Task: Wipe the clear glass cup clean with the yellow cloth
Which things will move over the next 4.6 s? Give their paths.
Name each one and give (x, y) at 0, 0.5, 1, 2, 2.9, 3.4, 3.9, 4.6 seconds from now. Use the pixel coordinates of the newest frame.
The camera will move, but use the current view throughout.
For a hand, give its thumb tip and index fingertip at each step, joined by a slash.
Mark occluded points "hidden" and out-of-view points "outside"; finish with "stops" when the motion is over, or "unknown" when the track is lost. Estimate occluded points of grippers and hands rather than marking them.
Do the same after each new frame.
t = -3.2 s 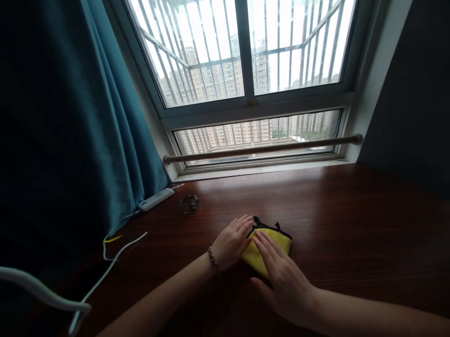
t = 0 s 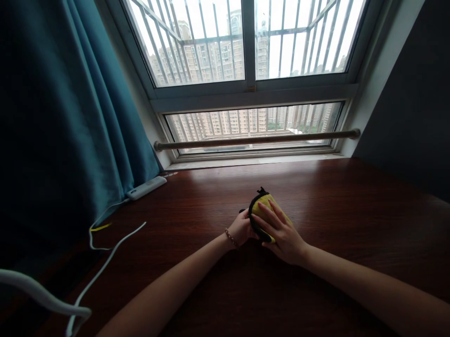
yellow cloth with black trim: (264, 213) (273, 219) (265, 216) (273, 229) (275, 230) (272, 232) stops
clear glass cup: (261, 217) (262, 221) (250, 209) (259, 218) (262, 218) stops
left hand: (260, 216)/(264, 213) (264, 224)/(261, 212) (253, 211)/(252, 204) (273, 238)/(256, 199) (272, 235)/(259, 202) (269, 239)/(267, 212) (274, 246)/(264, 204) (265, 226)/(266, 214)
right hand: (261, 242)/(254, 217) (279, 204)/(264, 209) (275, 220)/(264, 204) (273, 212)/(270, 217) (274, 212)/(270, 214) (273, 220)/(268, 214) (272, 222)/(270, 217) (270, 219)/(270, 216)

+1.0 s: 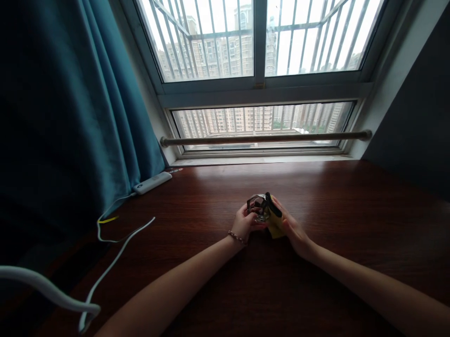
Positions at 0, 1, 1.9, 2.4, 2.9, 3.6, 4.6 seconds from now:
yellow cloth with black trim: (275, 217) (281, 230) (282, 230) (280, 232) stops
clear glass cup: (258, 209) (269, 219) (271, 219) (270, 221) (274, 223) (272, 221) (278, 223)
left hand: (259, 211)/(258, 203) (280, 239)/(263, 198) (279, 236)/(266, 201) (276, 240)/(274, 212) (281, 247)/(272, 204) (273, 227)/(273, 214) (276, 235)/(275, 211)
right hand: (284, 221)/(272, 204) (280, 212)/(277, 217) (281, 212)/(277, 215) (280, 220)/(275, 214) stops

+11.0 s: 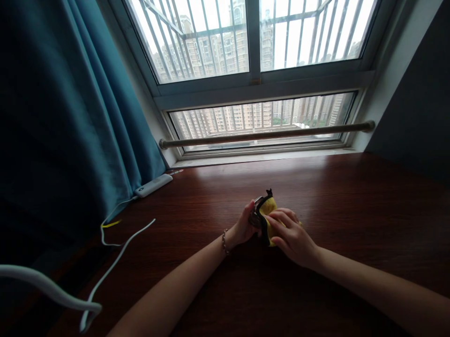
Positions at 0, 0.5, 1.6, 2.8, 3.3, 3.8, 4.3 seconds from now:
yellow cloth with black trim: (269, 216) (275, 217) (278, 210) (279, 216) (273, 211) (276, 213) (282, 217)
clear glass cup: (252, 212) (259, 221) (262, 222) (261, 218) (257, 208) (260, 207) (264, 209)
right hand: (271, 239)/(263, 219) (275, 235)/(262, 231) (272, 245)/(268, 225) (281, 226)/(272, 234) (276, 226)/(271, 205) (270, 232)/(274, 202) (283, 213)/(281, 200)

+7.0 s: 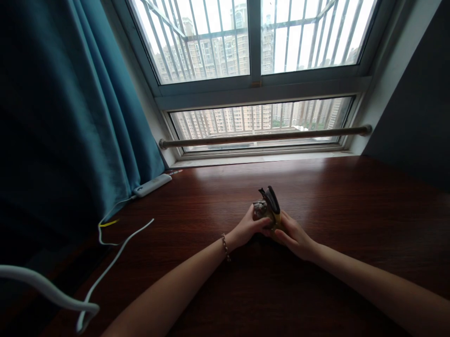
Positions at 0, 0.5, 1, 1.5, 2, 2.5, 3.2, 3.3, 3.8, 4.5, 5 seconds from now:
yellow cloth with black trim: (274, 213) (278, 223) (276, 220) (280, 224) (285, 215) (287, 214) (280, 224) (280, 224) (278, 220) (283, 217) (365, 215)
clear glass cup: (262, 213) (261, 209) (256, 209) (267, 215) (260, 209) (250, 203) (250, 202) (249, 202) (250, 202) (248, 202) (255, 205)
left hand: (269, 218)/(269, 208) (272, 226)/(255, 198) (269, 220)/(252, 197) (276, 231)/(260, 202) (270, 222)/(253, 199) (250, 203)/(245, 198) (249, 202)/(245, 198) (249, 202)/(245, 199) (249, 202)/(246, 199) (249, 201)/(247, 199) (261, 211)/(250, 198)
right hand: (274, 231)/(267, 207) (273, 217)/(270, 222) (276, 218)/(270, 213) (285, 209)/(277, 219) (297, 193)/(294, 192) (303, 191)/(300, 178) (304, 260)/(286, 244) (303, 267)/(282, 243) (287, 228)/(283, 224) (265, 243)/(264, 216) (348, 226)/(346, 209)

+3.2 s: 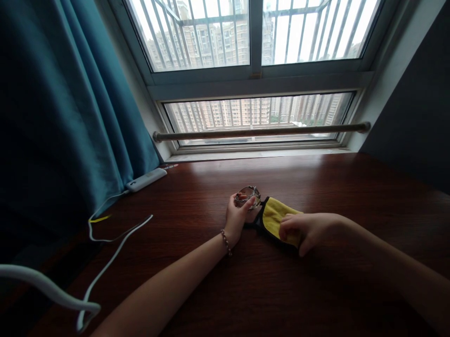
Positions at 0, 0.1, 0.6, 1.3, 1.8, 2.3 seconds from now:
yellow cloth with black trim: (279, 220) (279, 220) (278, 217) (281, 213) (362, 211) (444, 245)
clear glass cup: (248, 198) (248, 197) (248, 198) (247, 198) (253, 201) (271, 216)
left hand: (247, 198)/(244, 194) (248, 198)/(244, 194) (248, 198)/(244, 194) (247, 197)/(245, 194) (260, 207)/(249, 194) (280, 234)/(264, 201)
right hand: (303, 256)/(284, 240) (302, 263)/(280, 239) (286, 224)/(282, 220) (263, 239)/(262, 212) (345, 222)/(343, 206) (413, 247)/(408, 211)

